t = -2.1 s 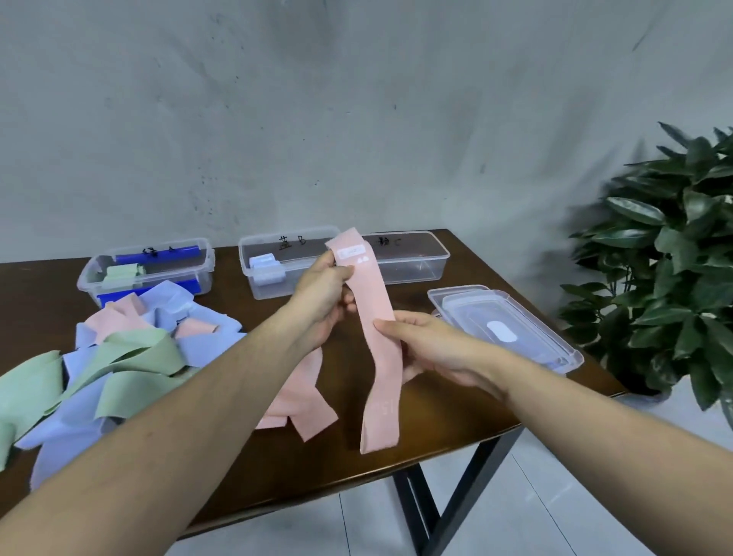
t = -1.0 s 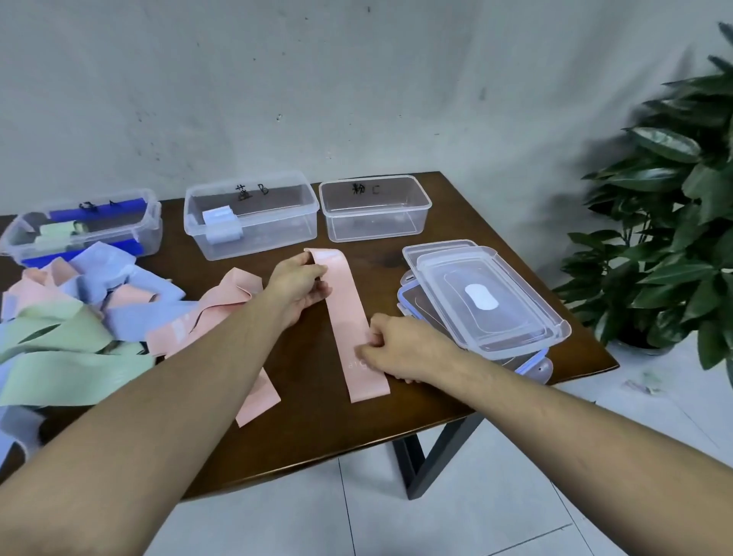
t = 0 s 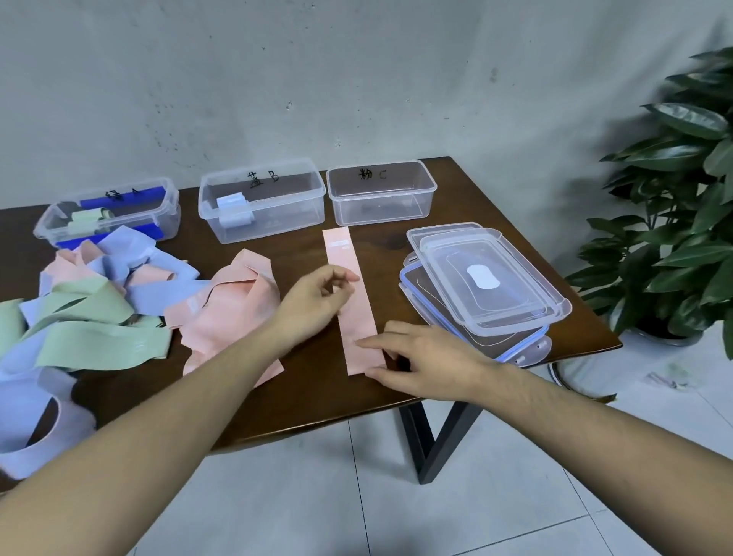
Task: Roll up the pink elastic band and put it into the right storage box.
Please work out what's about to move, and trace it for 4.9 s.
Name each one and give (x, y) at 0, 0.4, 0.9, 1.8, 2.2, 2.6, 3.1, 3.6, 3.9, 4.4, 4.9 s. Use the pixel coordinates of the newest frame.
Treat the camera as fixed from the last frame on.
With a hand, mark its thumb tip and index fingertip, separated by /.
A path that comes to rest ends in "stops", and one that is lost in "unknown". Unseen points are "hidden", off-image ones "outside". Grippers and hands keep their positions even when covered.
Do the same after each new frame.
pink elastic band: (356, 307) (353, 299) (353, 304) (351, 298) (350, 298) (347, 296) stops
left hand: (350, 287)/(358, 282) (363, 375)/(366, 358) (366, 379)/(369, 369) (363, 368)/(363, 357) (356, 363)/(360, 357) (356, 362)/(359, 353) (356, 355)/(359, 350) (354, 347)/(361, 341) stops
right hand: (368, 366)/(353, 336) (373, 366)/(364, 359) (379, 374)/(368, 366) (375, 369)/(362, 354) (373, 361)/(362, 355) (373, 356)/(366, 355) (369, 351)/(359, 345) (369, 349)/(359, 344) (368, 349)/(358, 342) (369, 351)/(357, 349) (369, 354)/(353, 338)

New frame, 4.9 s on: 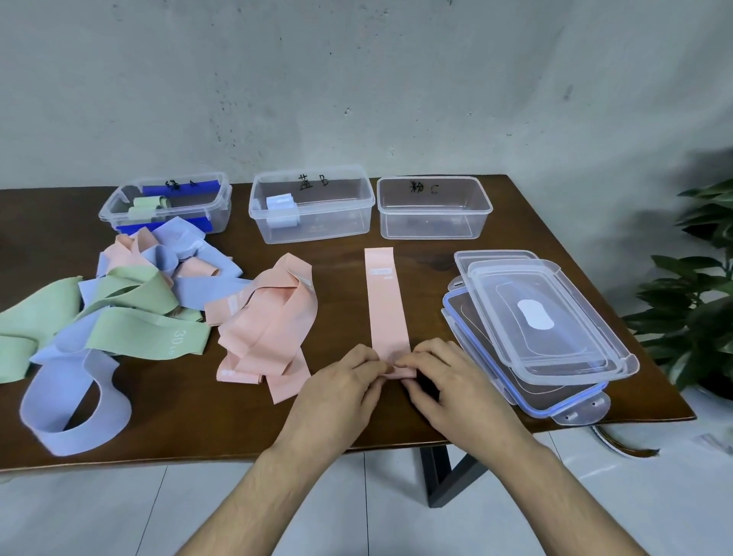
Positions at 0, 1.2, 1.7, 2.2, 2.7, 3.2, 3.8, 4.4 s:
pink elastic band: (387, 315) (390, 334) (383, 335) (382, 338) (381, 337) (379, 339) (382, 334) (381, 350)
left hand: (387, 376)/(397, 367) (384, 390)/(393, 382) (383, 396)/(389, 388) (385, 388)/(388, 382) (379, 384)/(388, 375) (378, 385)/(381, 376) (381, 373)/(388, 365) (376, 392)/(385, 384)
right hand: (404, 384)/(389, 364) (403, 399)/(392, 389) (402, 399)/(393, 379) (403, 392)/(394, 381) (399, 388)/(390, 376) (397, 384)/(388, 368) (396, 376)/(390, 363) (393, 391)/(389, 384)

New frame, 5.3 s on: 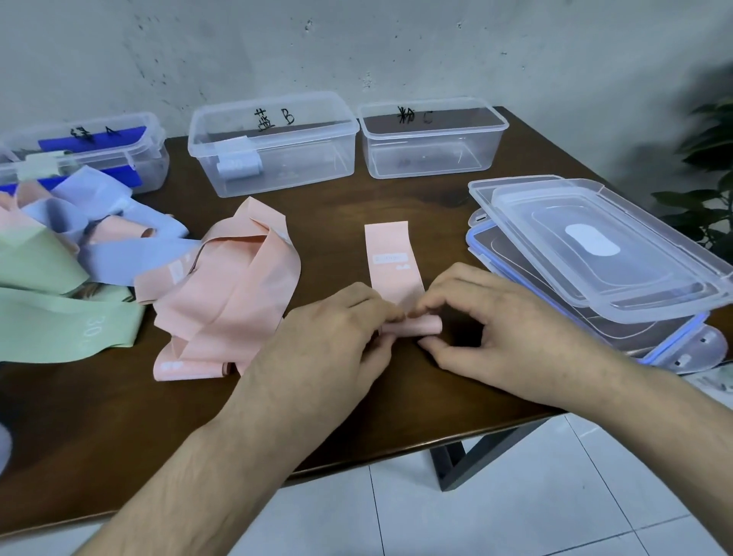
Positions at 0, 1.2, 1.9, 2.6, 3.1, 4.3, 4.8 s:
pink elastic band: (400, 293) (398, 317) (407, 346) (404, 333) (403, 326) (411, 332) (410, 321)
left hand: (392, 338)/(402, 324) (403, 354)/(409, 337) (400, 364)/(411, 338) (396, 350)/(410, 320) (392, 337)/(404, 314) (389, 347)/(412, 324) (393, 325)/(408, 302)
right hand: (425, 341)/(407, 321) (425, 356)/(409, 338) (427, 369)/(410, 353) (426, 345)/(408, 328) (418, 340)/(402, 318) (420, 351)/(412, 330) (417, 338)/(408, 309)

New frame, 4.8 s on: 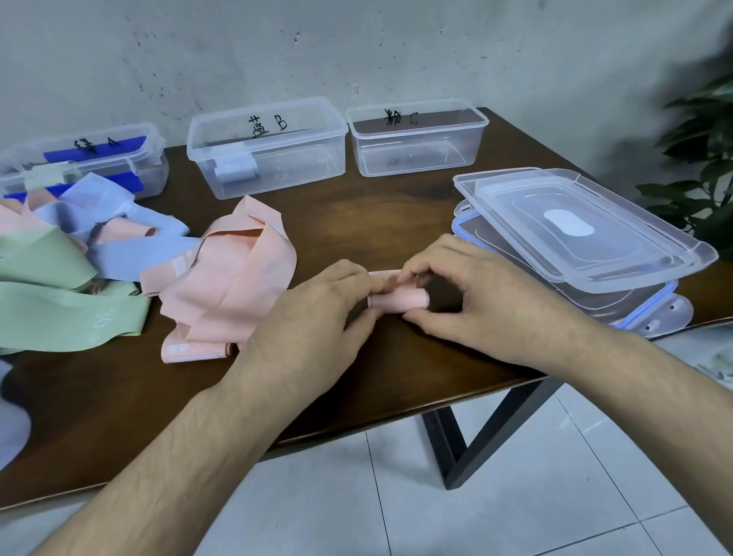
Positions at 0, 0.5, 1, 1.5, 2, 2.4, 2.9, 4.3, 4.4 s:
pink elastic band: (399, 299) (397, 290) (397, 274) (338, 202) (210, 166) (257, 155) (359, 96) (362, 128) (360, 129)
left hand: (383, 304)/(396, 283) (379, 296)/(396, 273) (379, 267)/(392, 251) (341, 193)/(328, 178) (219, 184)/(213, 150) (258, 155)/(243, 117) (361, 94)/(344, 60) (352, 147)/(366, 141) (351, 148)/(365, 140)
right hand: (406, 314)/(396, 289) (407, 301)/(395, 280) (400, 284)/(387, 272) (334, 228)/(347, 204) (205, 178)/(223, 163) (254, 158)/(241, 142) (366, 100)/(356, 99) (361, 129)/(370, 127) (360, 131)/(368, 131)

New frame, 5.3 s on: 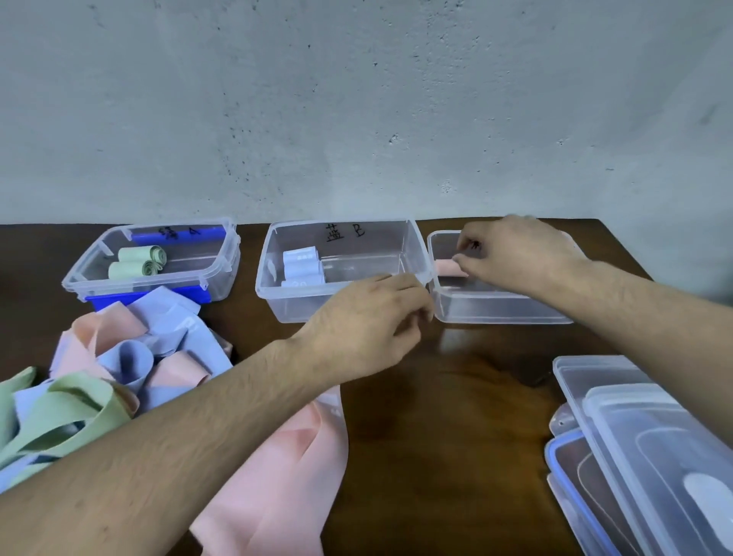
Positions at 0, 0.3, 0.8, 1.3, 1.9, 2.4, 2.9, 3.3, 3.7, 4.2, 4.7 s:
pink elastic band: (304, 476) (304, 476) (306, 476) (339, 532) (438, 555) (481, 524) (457, 486) (525, 469) (477, 521) (487, 472) outside
pink elastic band: (198, 469) (198, 469) (198, 469) (198, 469) outside outside (372, 513) (396, 469) (419, 419) (351, 413) (299, 381)
left hand: (417, 316)/(432, 315) (350, 405)/(362, 393) (291, 448)/(310, 433) (334, 500)/(340, 502) (433, 501)/(468, 465) (510, 415)/(525, 401) (460, 519)/(427, 412) (407, 541)/(408, 539) (416, 473)/(408, 479) (243, 388)/(242, 414) (319, 451)/(280, 430)
right hand: (456, 251)/(462, 244) (416, 289)/(415, 289) (324, 490)/(306, 428) (373, 492)/(357, 479) (580, 427)/(551, 474) (627, 397)/(590, 321) (521, 409)/(472, 399) (578, 367)/(533, 368) (449, 462)/(454, 465) (490, 455)/(466, 443) (519, 428)/(491, 421)

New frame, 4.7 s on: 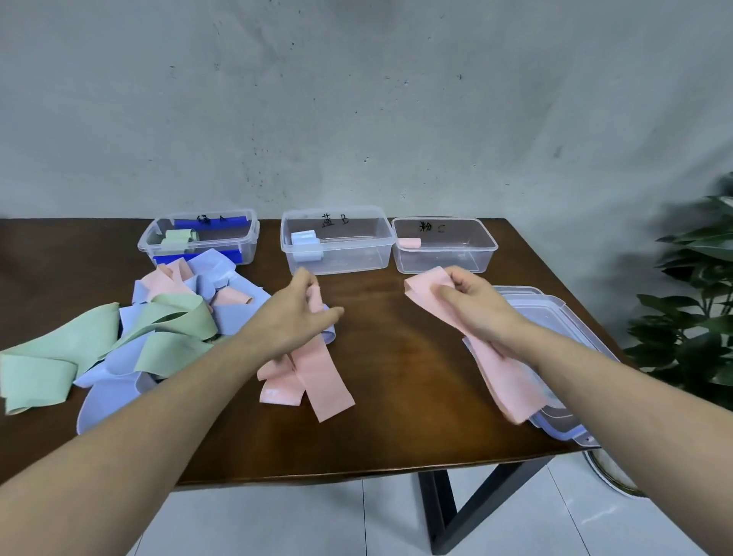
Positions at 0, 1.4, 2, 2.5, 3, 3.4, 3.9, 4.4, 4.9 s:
pink elastic band: (487, 350) (429, 316) (416, 353) (422, 369) (422, 375) (422, 379) (421, 385) (422, 380) (420, 377)
pink elastic band: (314, 300) (318, 322) stops
left hand: (340, 303)/(318, 295) (397, 261)/(394, 243) (405, 288)/(398, 280) (402, 297)/(398, 276) (429, 453)/(428, 434) (415, 451)/(425, 445) (417, 457)/(424, 452) (416, 448)/(423, 445) (415, 435)/(425, 430)
right hand: (439, 285)/(426, 285) (429, 328)/(429, 326) (419, 365)/(422, 371) (429, 384)/(439, 355) (437, 443)/(425, 428) (440, 448)/(431, 440) (438, 456)/(427, 447) (438, 454)/(429, 439) (440, 439)/(432, 438)

